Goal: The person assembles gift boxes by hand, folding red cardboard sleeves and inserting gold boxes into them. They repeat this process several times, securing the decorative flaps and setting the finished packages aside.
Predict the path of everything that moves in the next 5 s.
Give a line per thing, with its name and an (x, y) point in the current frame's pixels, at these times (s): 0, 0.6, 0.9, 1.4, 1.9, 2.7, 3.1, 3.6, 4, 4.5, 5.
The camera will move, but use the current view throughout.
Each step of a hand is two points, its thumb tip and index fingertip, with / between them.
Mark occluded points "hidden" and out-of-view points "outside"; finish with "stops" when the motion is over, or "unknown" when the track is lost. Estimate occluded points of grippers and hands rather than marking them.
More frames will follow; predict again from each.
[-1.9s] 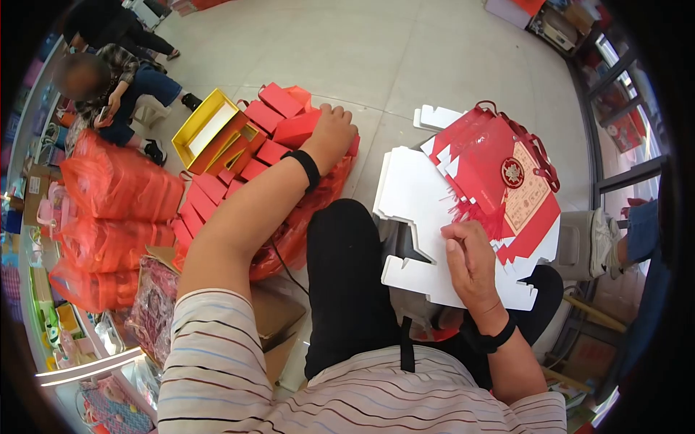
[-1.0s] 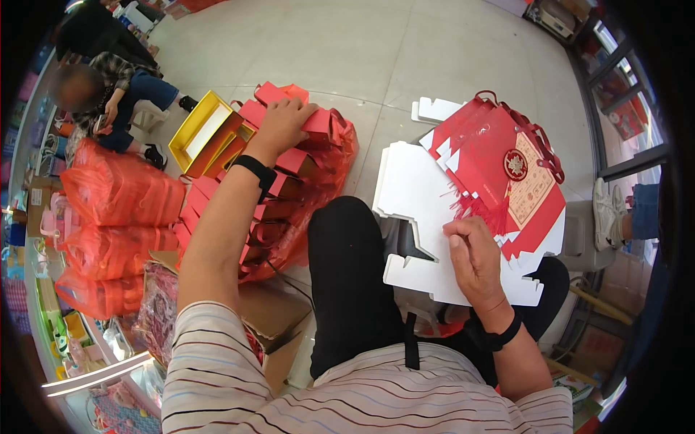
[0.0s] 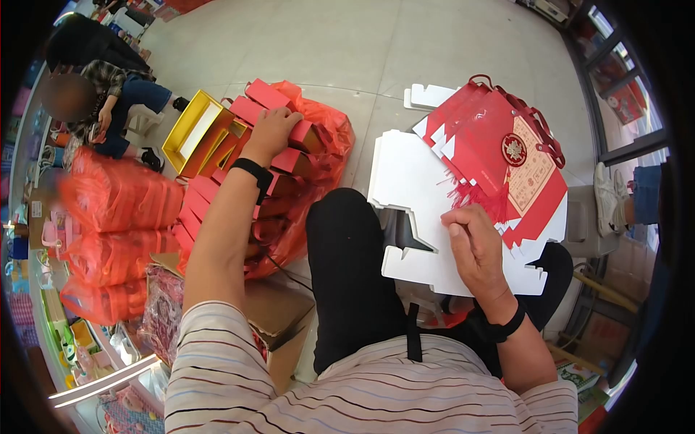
red cardboard sleeve with tassel: (508, 152) (508, 152) (508, 152) (507, 157) (570, 213) (528, 234) (522, 239) (512, 246) (511, 263) (497, 265) (510, 296)
left hand: (286, 131)/(299, 118) (371, 125)/(371, 105) (465, 150)/(452, 127) (478, 148)/(464, 129) (581, 220)/(576, 193) (484, 249)/(487, 214) (463, 261)/(467, 228) (456, 281)/(454, 267) (453, 336)/(457, 306) (449, 338)/(454, 320) (519, 344)/(528, 332)
right hand: (456, 228)/(451, 220) (458, 231)/(456, 225) (511, 232)/(515, 213) (519, 230)/(533, 204) (613, 237)/(645, 210) (599, 227)/(584, 225) (597, 231)/(582, 227) (588, 230)/(573, 228) (583, 230)/(569, 230) (562, 227)/(561, 210) (536, 341)/(536, 236)

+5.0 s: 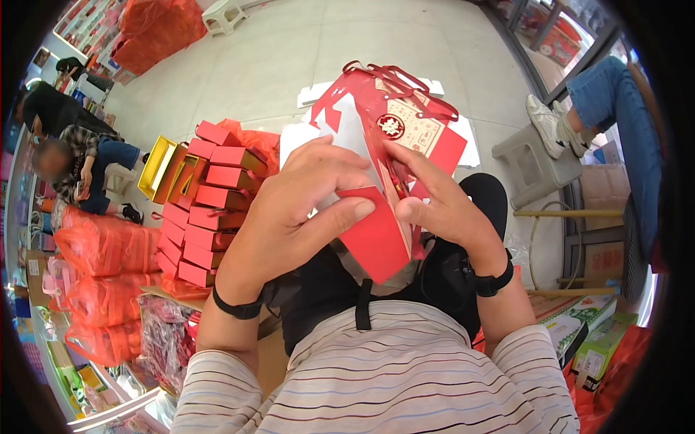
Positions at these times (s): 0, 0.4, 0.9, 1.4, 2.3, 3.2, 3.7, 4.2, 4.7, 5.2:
red cardboard sleeve with tassel: (378, 195) (419, 205) (423, 157) (373, 171) (372, 176) (375, 188) (371, 195) stops
left hand: (361, 208)/(363, 193) (436, 181)/(437, 167) (377, 124)/(335, 81) (327, 167)/(313, 155) (310, 154)/(300, 125) (306, 168)/(314, 132) (320, 175)/(320, 143) (320, 174)/(327, 172) (327, 176)/(333, 169) (343, 179)/(335, 176)
right hand: (401, 211)/(389, 143) (412, 233)/(402, 174) (479, 157)/(458, 150) (419, 180)/(413, 173) (436, 148)/(420, 123) (424, 164)/(409, 145) (420, 175)/(407, 152) (419, 171)/(414, 167) (412, 179)/(406, 168) (412, 179)/(403, 170)

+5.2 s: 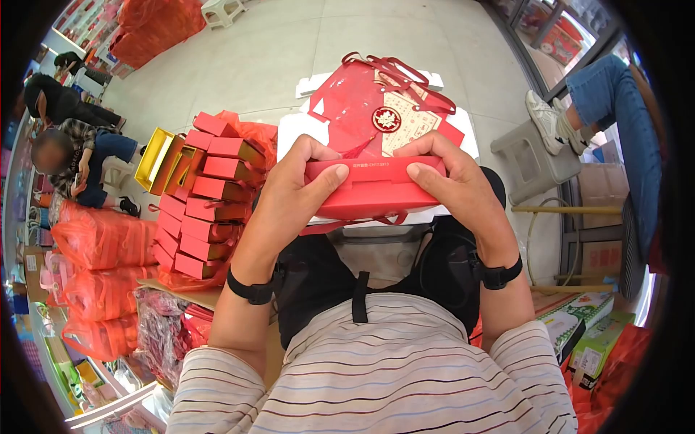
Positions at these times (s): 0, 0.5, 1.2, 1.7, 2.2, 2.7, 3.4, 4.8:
red cardboard sleeve with tassel: (371, 187) (370, 186) (317, 138) (395, 135) (383, 152) (381, 153) (412, 173) (399, 187)
gold inner box: (155, 158) (155, 158) (155, 158) (155, 158) (151, 157) (232, 143) (287, 168) (309, 200)
left hand: (342, 166)/(333, 164) (335, 197)/(312, 138) (341, 215)/(339, 184) (166, 159)/(149, 153) (153, 172)/(151, 170) (223, 176)/(213, 168) (260, 220)/(249, 198) (273, 176)/(264, 152)
right hand: (412, 167)/(403, 159) (424, 149)/(408, 159) (382, 127)/(364, 122) (405, 135)/(381, 133) (379, 144)/(352, 145) (418, 131)/(389, 128) (448, 145)/(422, 142) (436, 156)/(413, 152)

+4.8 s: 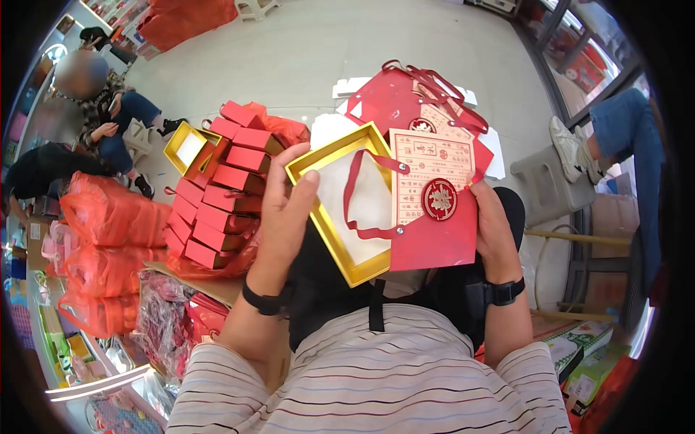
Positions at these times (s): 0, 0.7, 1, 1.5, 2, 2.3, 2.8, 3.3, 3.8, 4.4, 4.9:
red cardboard sleeve with tassel: (432, 200) (430, 211) (427, 221) (410, 226) (400, 208) (394, 201) (378, 204) (373, 204) (224, 187) (204, 205) (211, 203)
gold inner box: (350, 203) (360, 229) (356, 242) (348, 240) (338, 222) (337, 208) hidden hidden hidden hidden hidden
red cardboard sleeve with tassel: (407, 110) (407, 110) (407, 110) (407, 110) (407, 110) (407, 110) (407, 110) (407, 110) (407, 110) (407, 110) (420, 134)
left hand: (315, 174)/(306, 148) (315, 189)/(319, 181) (321, 203)/(331, 193) (325, 186)/(321, 171) (320, 198)/(318, 185) (314, 193)/(311, 195) (311, 199)/(329, 186) (320, 205)/(323, 191) (215, 204)/(227, 214) (193, 229)/(195, 236) (345, 164)/(335, 144)
right hand: (472, 174)/(449, 167) (468, 173)/(446, 165) (463, 181)/(443, 173) (448, 187)/(432, 171) (443, 170)/(428, 155) (436, 171)/(427, 155) (418, 174)/(410, 158) (414, 169)/(396, 158) (405, 164)/(391, 159) (466, 153)/(454, 145) (482, 155)/(490, 139)

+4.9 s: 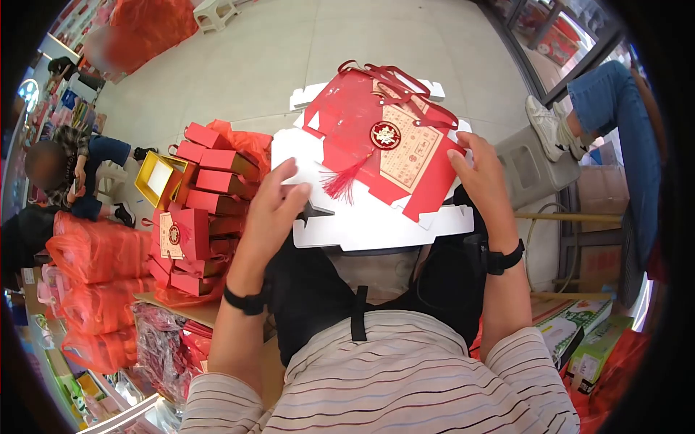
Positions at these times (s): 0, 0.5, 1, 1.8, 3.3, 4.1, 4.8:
red cardboard sleeve with tassel: (382, 141) (380, 149) (377, 157) (373, 160) (372, 182) (339, 186) (384, 138)
left hand: (304, 186)/(293, 163) (318, 175)/(306, 161) (334, 202)/(329, 193) (315, 208)/(312, 194) (347, 218)/(345, 196) (298, 217)/(305, 202) (268, 191)/(246, 163)
right hand: (453, 153)/(460, 134) (444, 154)/(446, 146) (434, 172)/(430, 182) (418, 193)/(412, 190) (368, 251)/(356, 232) (430, 186)/(437, 150) (441, 163)/(436, 141)

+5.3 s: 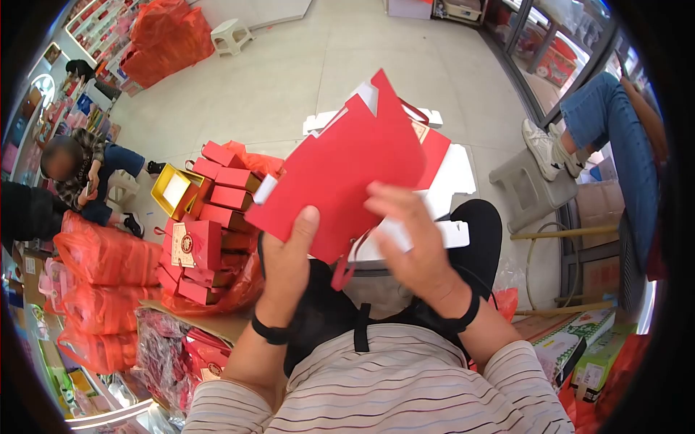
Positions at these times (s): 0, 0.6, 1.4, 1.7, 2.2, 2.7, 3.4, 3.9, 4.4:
red cardboard sleeve with tassel: (342, 174) (357, 197) (365, 204) (361, 204) (363, 209) (361, 211) (363, 213) stops
left hand: (312, 209)/(312, 186) (291, 205)/(301, 169) (309, 199)/(302, 173) (291, 195)/(297, 168) (304, 197)/(310, 177) (311, 199)/(310, 172) (300, 201)/(318, 187) (312, 201)/(318, 180) (318, 207)/(324, 196)
right hand: (374, 234)/(373, 201) (418, 170)/(410, 148) (443, 171)/(407, 149) (408, 180)/(397, 165) (407, 191)/(396, 171) (407, 191)/(393, 169) (412, 183)/(398, 183) (411, 188)/(396, 173) (406, 209)/(400, 192)

